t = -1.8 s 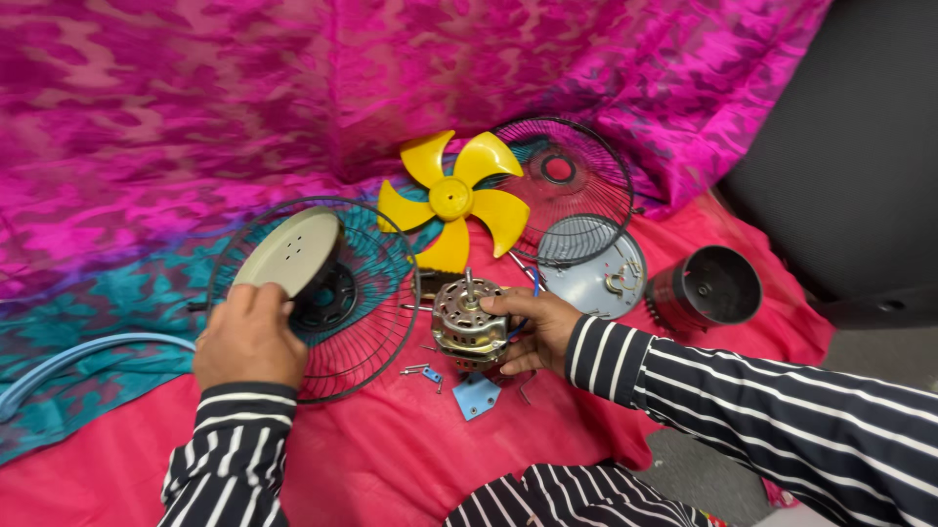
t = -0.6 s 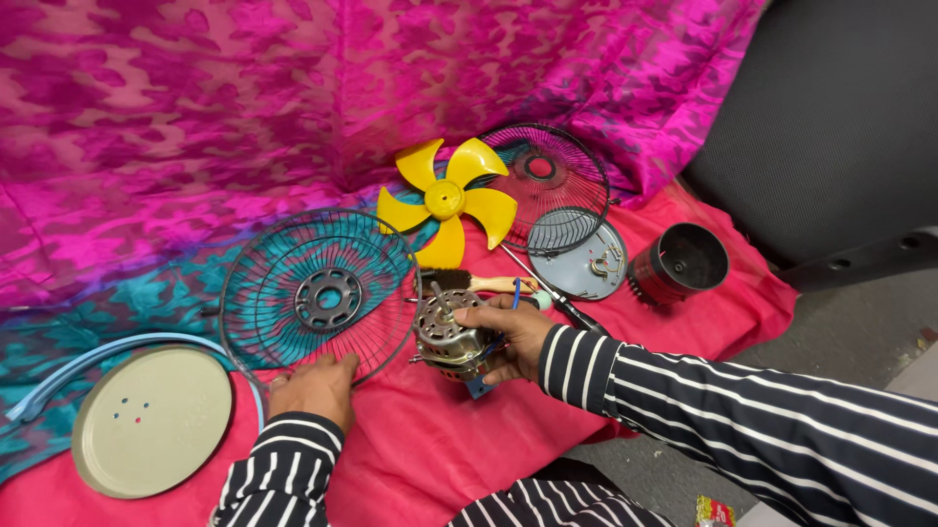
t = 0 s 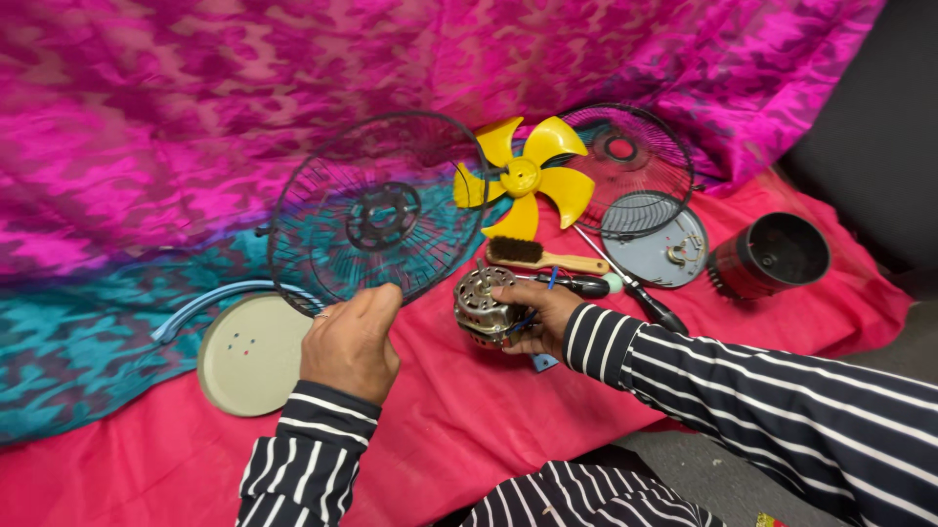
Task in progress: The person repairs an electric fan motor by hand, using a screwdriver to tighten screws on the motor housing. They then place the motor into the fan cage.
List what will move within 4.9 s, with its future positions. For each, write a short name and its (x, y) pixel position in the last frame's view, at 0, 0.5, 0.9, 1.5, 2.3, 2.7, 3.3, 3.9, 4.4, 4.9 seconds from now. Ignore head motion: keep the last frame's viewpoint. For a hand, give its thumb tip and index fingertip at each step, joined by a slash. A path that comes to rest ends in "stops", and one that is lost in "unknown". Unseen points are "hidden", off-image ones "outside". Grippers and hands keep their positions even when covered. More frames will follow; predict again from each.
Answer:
wire fan guard with slotted metal hub: (381, 215) (391, 287) (417, 304) (402, 293) (452, 328) (455, 314) (459, 343) (469, 344) (471, 326) (473, 339)
metal fan motor: (491, 306) (533, 263) (515, 263) (503, 284) (452, 331) (456, 329) (459, 346) (469, 339) stops
left hand: (380, 321)/(389, 306) (391, 374)/(407, 358) (383, 368)/(338, 358) (324, 322)/(310, 334) (377, 321)/(362, 315) (374, 316)/(364, 312) (389, 359)/(377, 356) (397, 347)/(388, 341) (392, 340)/(411, 336) (404, 348)/(414, 335)
right hand: (499, 290)/(489, 294) (567, 242)/(526, 245) (547, 248)/(508, 254) (535, 271)/(505, 271) (475, 340)/(458, 316) (485, 352)/(467, 347) (505, 318)/(487, 324) (547, 273)/(545, 274) (485, 349)/(474, 298) (487, 352)/(472, 315)

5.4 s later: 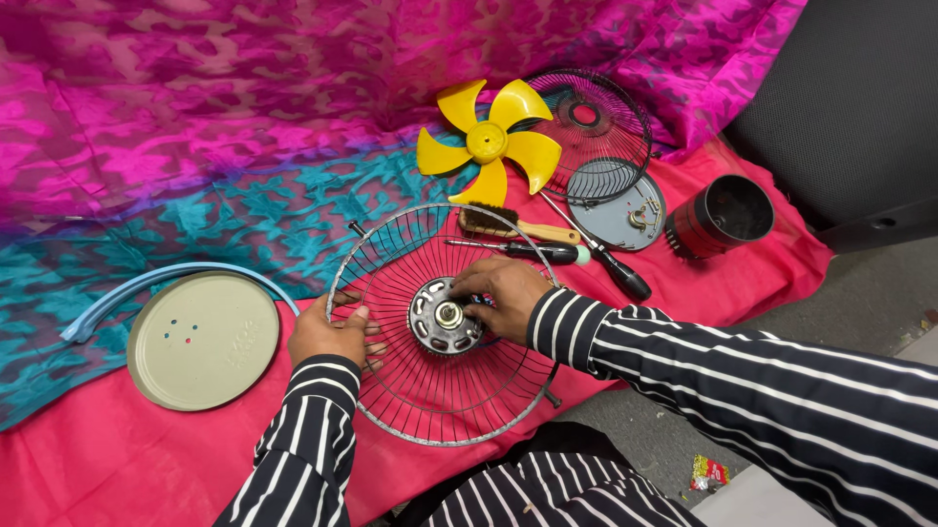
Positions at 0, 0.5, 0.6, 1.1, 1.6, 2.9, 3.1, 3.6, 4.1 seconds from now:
left hand: (366, 308)/(361, 301) (363, 305)/(359, 302) (364, 303)/(360, 301) (358, 292)/(358, 296) (354, 292)/(354, 295) (361, 294)/(364, 301) (355, 298)/(370, 304) (350, 297)/(343, 304) (361, 288)/(309, 270)
right hand: (467, 315)/(453, 294) (474, 301)/(458, 285) (473, 303)/(458, 285) (468, 307)/(452, 286) (466, 310)/(449, 288) (459, 326)/(444, 307) stops

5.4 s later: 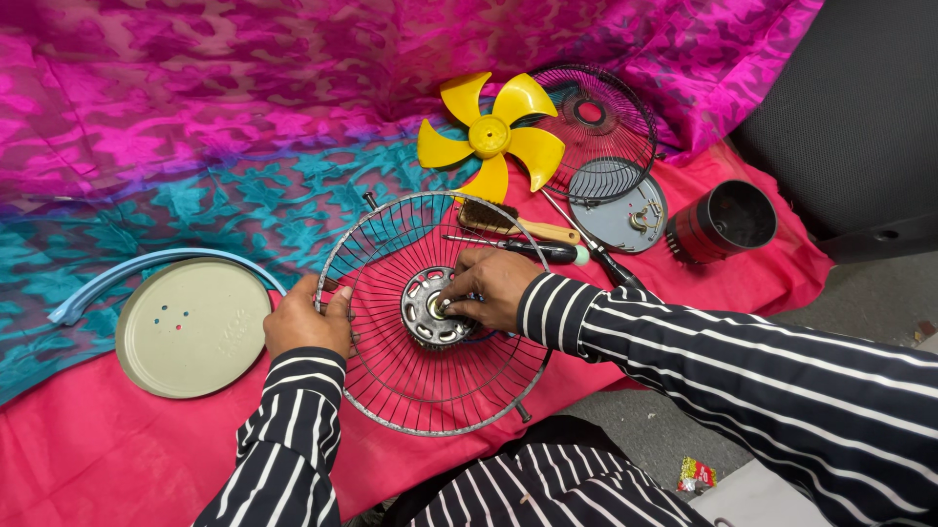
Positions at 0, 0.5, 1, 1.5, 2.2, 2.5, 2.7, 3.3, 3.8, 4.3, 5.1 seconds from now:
left hand: (349, 290)/(334, 286) (359, 288)/(308, 250) (344, 291)/(340, 243) (350, 288)/(344, 241) (349, 287)/(343, 240) (347, 282)/(345, 237) (343, 282)/(341, 237) (330, 301)/(317, 260) (339, 291)/(304, 238) (434, 310)/(414, 296) (430, 331)/(395, 294)
right hand: (454, 314)/(442, 301) (456, 314)/(442, 301) (462, 316)/(448, 303) (462, 316)/(447, 303) (457, 314)/(445, 301) (456, 316)/(443, 305) (455, 315)/(442, 304) (489, 271)/(471, 254) (519, 266)/(512, 208) (515, 261)/(506, 213) (521, 265)/(520, 230)

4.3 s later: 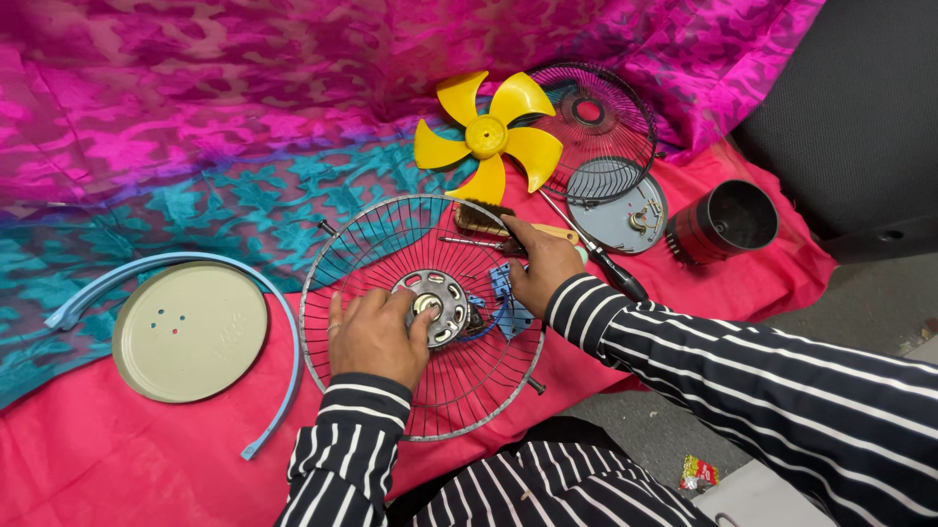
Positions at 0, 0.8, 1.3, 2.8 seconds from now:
left hand: (431, 315)/(411, 300) (427, 336)/(392, 298) (431, 315)/(426, 303) (337, 329)/(294, 311)
right hand: (514, 264)/(505, 216) (520, 269)/(519, 233) (514, 261)/(508, 222) (475, 286)/(449, 248)

